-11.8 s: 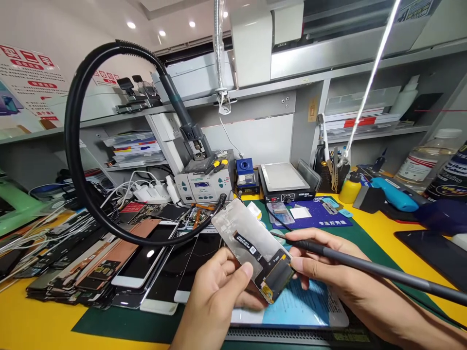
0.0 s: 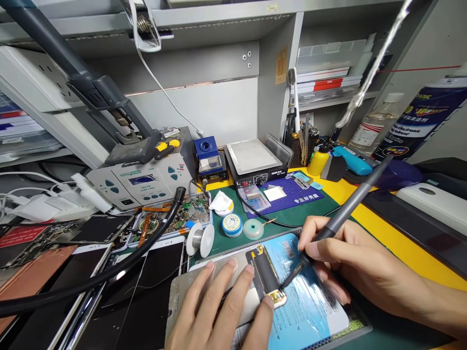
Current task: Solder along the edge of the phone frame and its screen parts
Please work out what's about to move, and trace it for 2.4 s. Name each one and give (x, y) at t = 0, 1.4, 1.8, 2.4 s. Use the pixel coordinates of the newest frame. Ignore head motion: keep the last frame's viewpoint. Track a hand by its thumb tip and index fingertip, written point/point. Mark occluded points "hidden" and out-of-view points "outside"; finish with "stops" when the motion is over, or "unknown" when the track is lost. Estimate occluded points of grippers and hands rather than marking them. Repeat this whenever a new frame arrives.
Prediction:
right hand: (301, 245)/(313, 257) (302, 245)/(314, 256) (303, 251)/(316, 261) (313, 245)/(320, 252)

